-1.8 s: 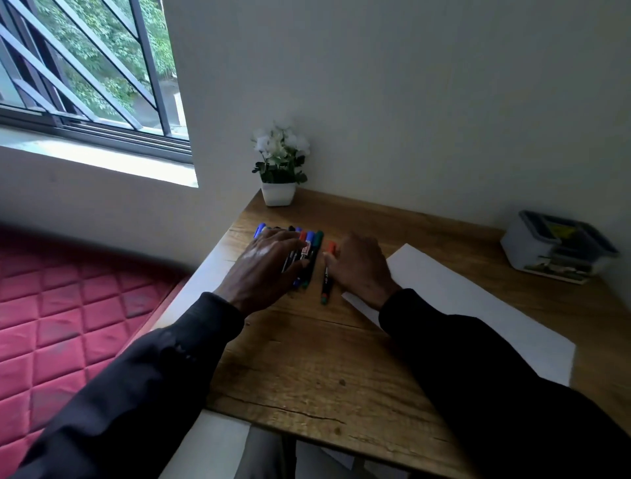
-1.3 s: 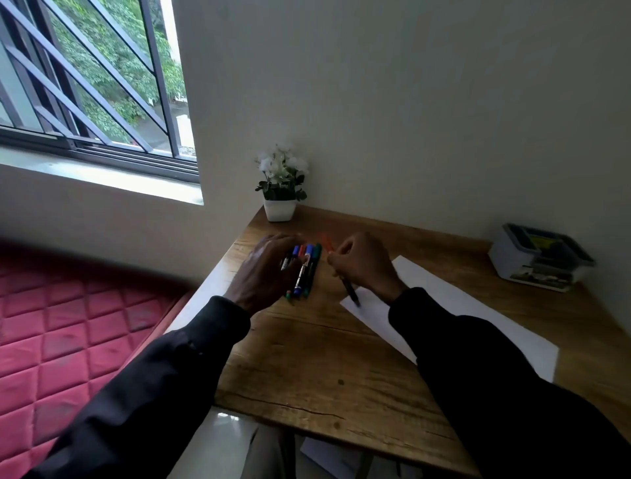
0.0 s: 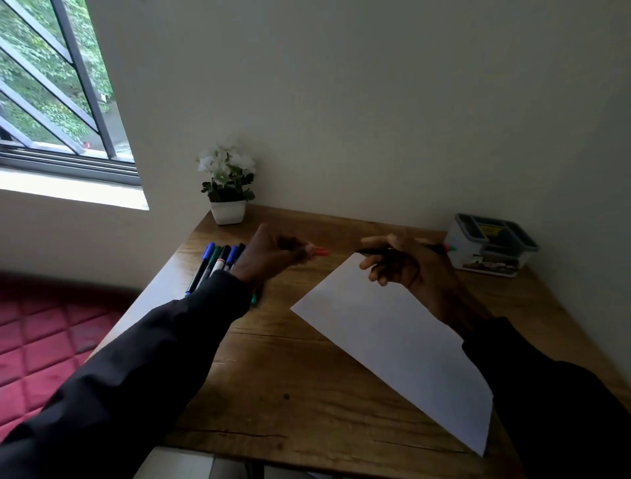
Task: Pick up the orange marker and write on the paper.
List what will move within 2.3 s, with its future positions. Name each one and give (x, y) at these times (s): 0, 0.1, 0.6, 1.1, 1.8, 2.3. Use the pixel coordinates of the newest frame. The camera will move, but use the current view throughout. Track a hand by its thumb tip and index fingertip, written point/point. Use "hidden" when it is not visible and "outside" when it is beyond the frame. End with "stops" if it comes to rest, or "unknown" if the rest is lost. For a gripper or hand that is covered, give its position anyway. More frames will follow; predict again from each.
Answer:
orange marker with black barrel: (404, 251) (395, 265) (400, 296) (404, 302) (356, 306) (352, 305)
left hand: (311, 248)/(311, 251) (313, 251)/(310, 255) (327, 254)/(319, 260) (308, 271)/(316, 266) (312, 302)/(316, 285) (314, 305)/(317, 291)
right hand: (389, 239)/(363, 245) (377, 258)/(359, 260) (371, 292)/(360, 291) (377, 300)/(364, 297) (324, 307)/(322, 312) (318, 310)/(322, 312)

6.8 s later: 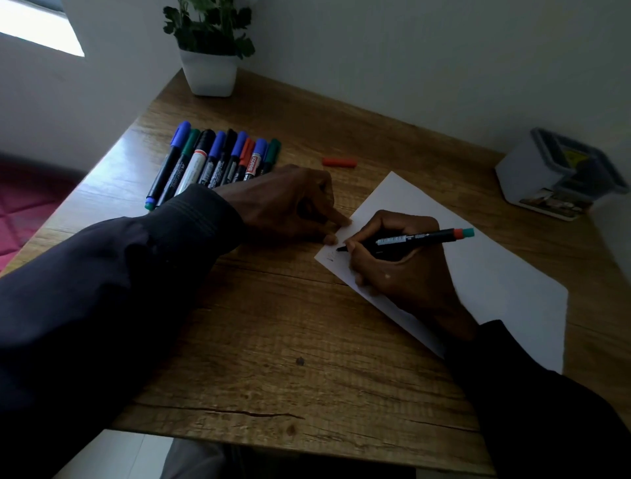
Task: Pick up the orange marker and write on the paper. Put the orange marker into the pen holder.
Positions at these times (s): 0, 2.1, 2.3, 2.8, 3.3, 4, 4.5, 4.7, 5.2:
orange marker with black barrel: hidden (411, 236) (408, 234) (409, 234) (437, 219) (452, 172) (446, 168) (444, 164) (431, 161)
orange marker cap: (339, 162) (339, 162) (339, 162) (339, 162) (339, 162) (347, 159) (353, 157) (354, 138) (363, 141)
left hand: (333, 233)/(354, 216) (336, 235)/(353, 222) (336, 236)/(352, 222) (334, 236)/(353, 220) (335, 235)/(346, 220) (339, 168)/(347, 145) (342, 150)/(348, 146) (344, 136)/(346, 130) (349, 140)/(359, 131)

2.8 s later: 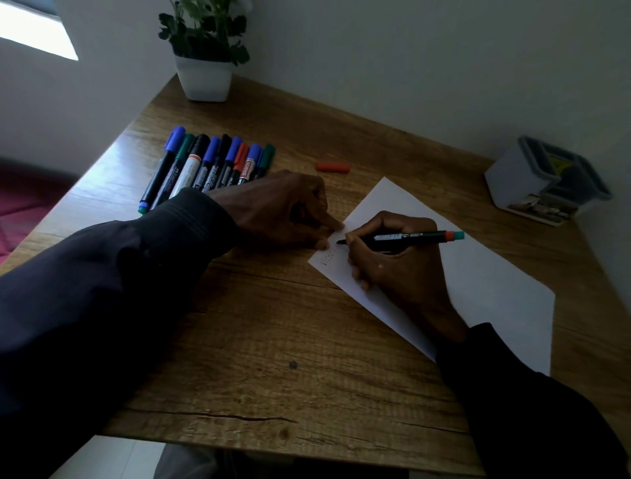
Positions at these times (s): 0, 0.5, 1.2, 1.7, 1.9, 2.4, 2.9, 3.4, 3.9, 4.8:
orange marker with black barrel: (401, 238) (428, 224) (447, 178) (442, 173) (440, 169) (428, 166) (424, 168) (408, 161) (375, 137) (387, 138)
orange marker cap: (332, 167) (332, 167) (341, 165) (346, 162) (348, 144) (356, 147) (377, 155) (367, 140) (341, 126) (358, 118)
left hand: (327, 240)/(346, 225) (328, 240)/(340, 224) (332, 173)/(340, 150) (335, 155)/(342, 151) (337, 142)/(339, 136) (342, 146)/(352, 138) (357, 153)/(366, 144) (352, 137)/(358, 126) (305, 119)/(302, 108) (310, 134)/(310, 122)
right hand: (352, 240)/(355, 246) (377, 216)/(372, 220) (414, 165)/(406, 168) (411, 163)/(406, 161) (422, 160)/(411, 158) (414, 160)/(410, 160) (408, 165)/(406, 161) (406, 164)/(407, 159) (381, 141)/(386, 138) (394, 144)/(398, 142)

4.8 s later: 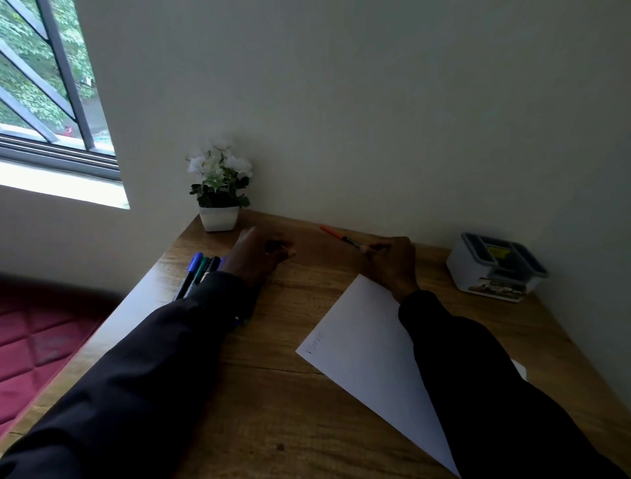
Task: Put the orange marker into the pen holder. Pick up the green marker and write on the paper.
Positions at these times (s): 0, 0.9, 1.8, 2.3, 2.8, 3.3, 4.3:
orange marker with black barrel: (355, 245) (491, 220) (469, 228) (473, 244) (468, 238) stops
orange marker cap: (331, 232) (502, 201) (464, 208) (469, 229) stops
green marker with black barrel: hidden hidden hidden hidden (251, 299) (251, 299) (308, 267)
green marker cap: hidden hidden hidden hidden hidden (261, 268) (279, 255)
left hand: (293, 251)/(293, 242) (361, 250)/(362, 241) (360, 245)/(361, 237) (344, 246)/(348, 236) (285, 256)/(285, 250) (227, 276)/(234, 265) (270, 266)/(279, 245)
right hand: (362, 248)/(366, 246) (482, 236)/(487, 244) (469, 236)/(476, 245) (475, 231)/(487, 243) (389, 248)/(389, 248) (279, 271)/(283, 271) (303, 264)/(297, 258)

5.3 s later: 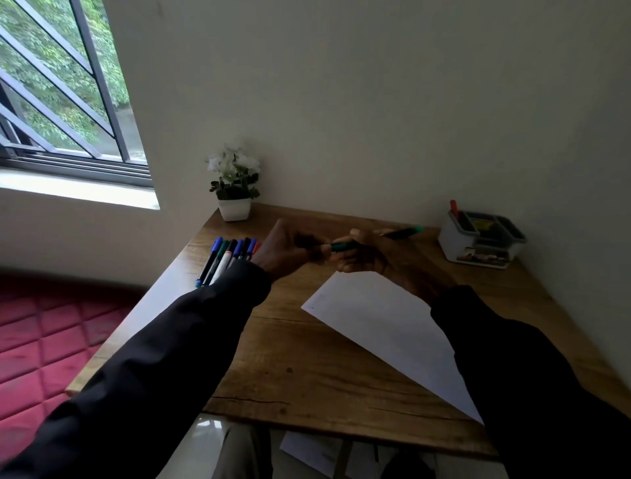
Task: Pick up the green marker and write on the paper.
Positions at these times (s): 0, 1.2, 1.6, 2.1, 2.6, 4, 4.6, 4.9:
green marker with black barrel: (378, 239) (379, 262) (370, 269) (361, 275) stops
green marker cap: (341, 246) (320, 248) (313, 248) stops
left hand: (326, 250)/(328, 246) (314, 244)/(315, 239) (321, 284)/(329, 277) (321, 282)/(329, 278) (317, 283)/(327, 276) stops
right hand: (353, 233)/(336, 243) (353, 265)/(350, 268) (345, 274)/(344, 277) (335, 280)/(335, 283) (332, 283)/(334, 285) (333, 282)/(336, 285) stops

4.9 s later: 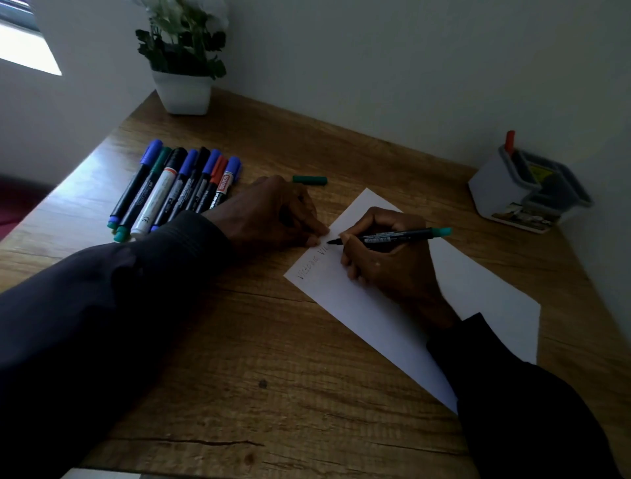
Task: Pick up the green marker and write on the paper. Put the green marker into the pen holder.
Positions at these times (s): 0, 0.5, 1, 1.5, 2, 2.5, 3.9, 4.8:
green marker with black barrel: (390, 237) (390, 238) (390, 236) (393, 236) (391, 234) (392, 232) (425, 187) (462, 220)
green marker cap: (310, 180) (310, 180) (310, 180) (310, 180) (310, 180) (310, 180) (319, 180) (351, 202)
left hand: (309, 234)/(326, 227) (310, 236)/(327, 226) (311, 236)/(328, 226) (311, 236)/(327, 227) (311, 236)/(328, 227) (313, 237)/(329, 228) (309, 175)/(312, 166) (326, 203)/(333, 191)
right hand: (341, 235)/(343, 237) (342, 234)/(344, 240) (343, 231)/(346, 238) (345, 233)/(349, 237) (347, 229)/(347, 233) (347, 229)/(348, 232) (414, 178)/(392, 184) (461, 212)/(447, 210)

